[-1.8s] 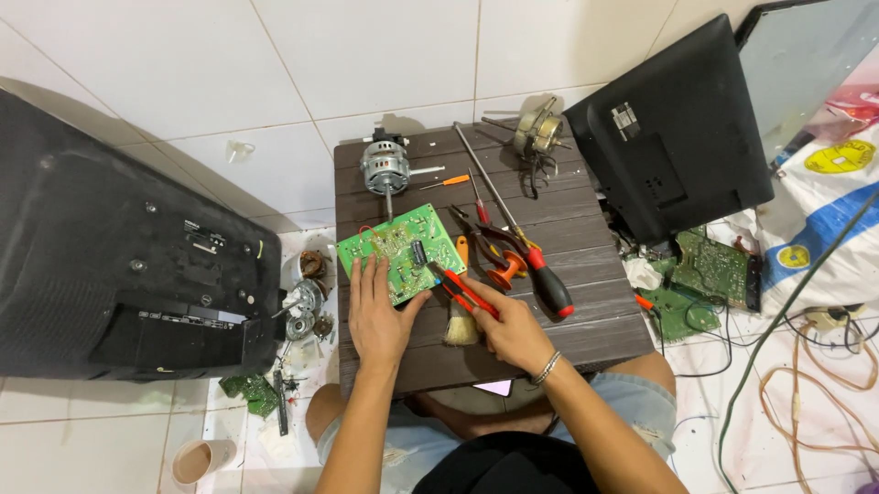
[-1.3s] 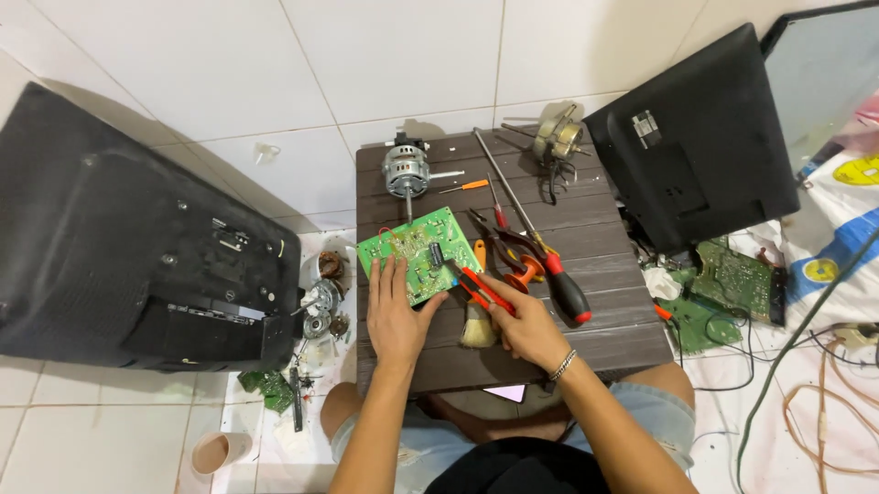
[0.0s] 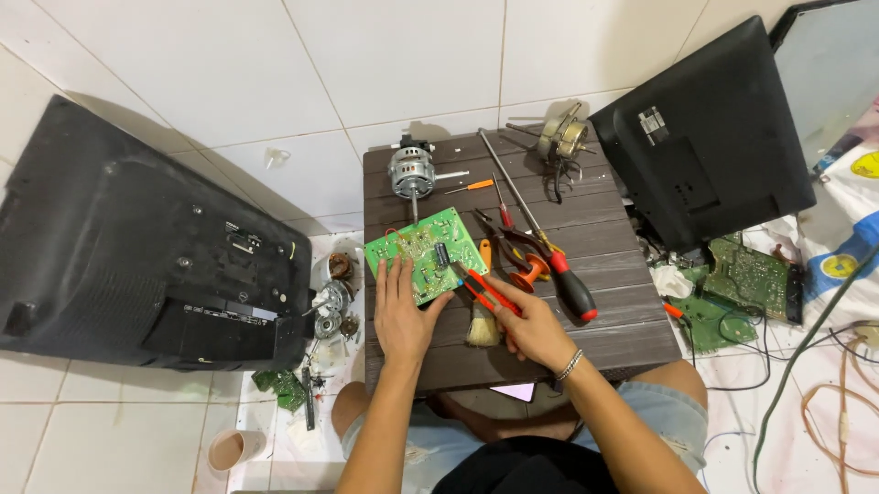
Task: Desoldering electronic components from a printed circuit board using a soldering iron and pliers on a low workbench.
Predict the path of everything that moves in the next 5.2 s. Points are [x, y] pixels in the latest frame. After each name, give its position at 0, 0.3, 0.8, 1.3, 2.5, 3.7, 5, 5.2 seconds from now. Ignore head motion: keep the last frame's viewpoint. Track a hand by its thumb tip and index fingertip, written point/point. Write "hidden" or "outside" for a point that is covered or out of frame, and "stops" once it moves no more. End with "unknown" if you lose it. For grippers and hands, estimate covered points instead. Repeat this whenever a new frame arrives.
red utility knife: [485, 291] [487, 292] [481, 298] [477, 292] [512, 285] [499, 264] [496, 265] [508, 242]
left hand: [454, 294]/[410, 259] [455, 293]/[411, 259] [455, 294]/[410, 259] [454, 294]/[411, 259] [437, 267]/[418, 243] [442, 256]/[432, 238] [452, 292]/[420, 259] [453, 292]/[417, 257]
right hand: [503, 310]/[489, 281] [506, 311]/[491, 282] [496, 323]/[478, 288] [499, 319]/[472, 287] [512, 314]/[507, 277] [460, 284]/[449, 262] [489, 274]/[478, 256] [470, 266]/[460, 262]

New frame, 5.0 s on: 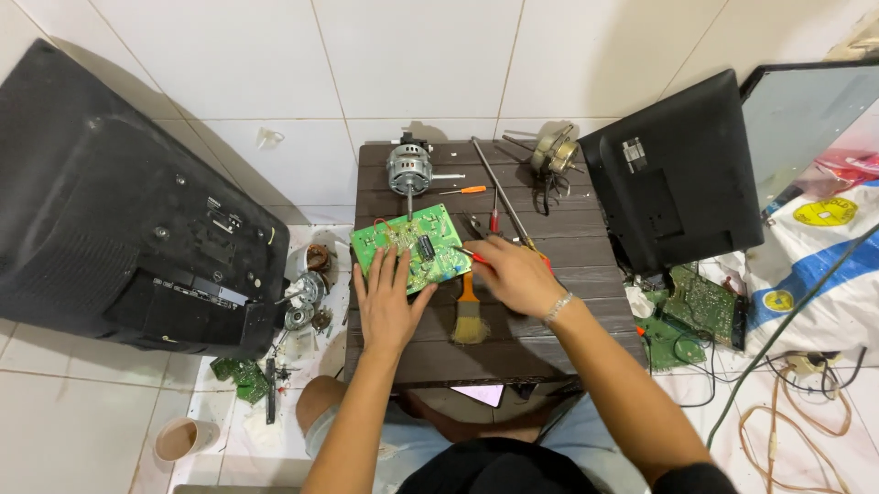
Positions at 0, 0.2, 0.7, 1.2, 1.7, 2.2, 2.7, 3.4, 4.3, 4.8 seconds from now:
red utility knife: [483, 259] [495, 240] [493, 241] [496, 242] hidden hidden hidden hidden [493, 297] [493, 297]
orange soldering iron: [641, 331] [641, 331] [641, 331] [641, 331] [641, 331] [641, 331] [641, 331] [641, 331] [641, 331] [610, 309]
right hand: [476, 268]/[467, 250] [457, 260]/[447, 255] [461, 257]/[450, 252] [464, 259]/[450, 253] [460, 261]/[454, 252] [461, 267]/[455, 255] [454, 269]/[451, 258] [452, 272]/[449, 259] [523, 256]/[534, 225] [640, 321]/[614, 322]

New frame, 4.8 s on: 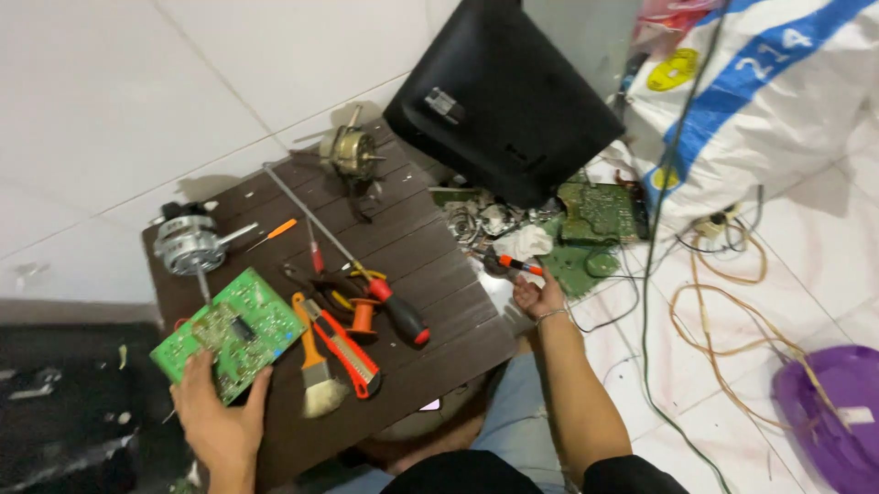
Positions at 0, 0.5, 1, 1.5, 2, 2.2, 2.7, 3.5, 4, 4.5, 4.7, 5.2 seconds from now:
orange soldering iron: [514, 265] [518, 275] [545, 232] [481, 247] [460, 253] [450, 256] [443, 267] [464, 275] stops
left hand: [267, 375]/[208, 356] [268, 377]/[205, 360] outside outside outside outside outside [295, 387]/[297, 367] [296, 387]/[294, 388] [286, 448]/[285, 429] [290, 448]/[278, 421] [304, 475]/[285, 453]
right hand: [545, 265]/[524, 275] [537, 270]/[532, 278] [579, 239]/[560, 241] [499, 259]/[490, 246] [536, 220]/[522, 216] [471, 273]/[462, 252] [456, 269]/[456, 256] [497, 278]/[483, 261] stops

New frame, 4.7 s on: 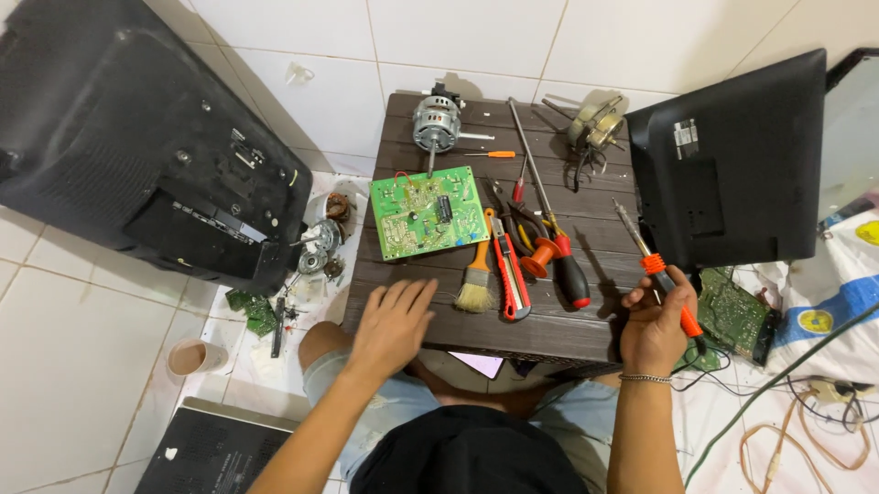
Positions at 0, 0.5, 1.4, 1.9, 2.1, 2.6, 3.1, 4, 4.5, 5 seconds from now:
orange soldering iron: [655, 268] [654, 267] [563, 268] [491, 241] [486, 275] [481, 301] [471, 303] stops
orange-handled paintbrush: [478, 269] [478, 269] [478, 269] [482, 212] [491, 243] stops
left hand: [433, 311]/[434, 285] [433, 339]/[433, 312] [394, 276]/[392, 274] [395, 263]/[395, 259] [404, 255]/[405, 252] [405, 252]/[401, 243] [410, 256]/[403, 240] [408, 255]/[400, 238] [414, 259]/[408, 244] [412, 257]/[406, 244]
right hand: [691, 289]/[678, 269] [690, 289]/[677, 269] [540, 298]/[548, 275] [461, 289]/[473, 250] [496, 311]/[486, 279] [497, 327]/[490, 303] [484, 328]/[478, 304] stops

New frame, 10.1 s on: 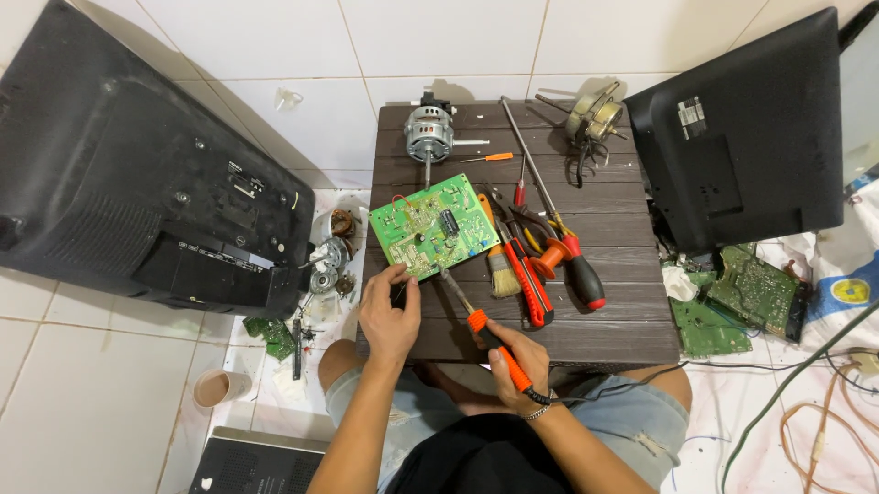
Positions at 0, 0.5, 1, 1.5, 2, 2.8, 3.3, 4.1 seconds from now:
left hand: [411, 283]/[401, 266] [410, 282]/[400, 266] [410, 282]/[400, 266] [410, 283]/[400, 267] [410, 283]/[400, 267] [410, 282]/[400, 266] [410, 283]/[401, 267] [422, 280]/[419, 271]

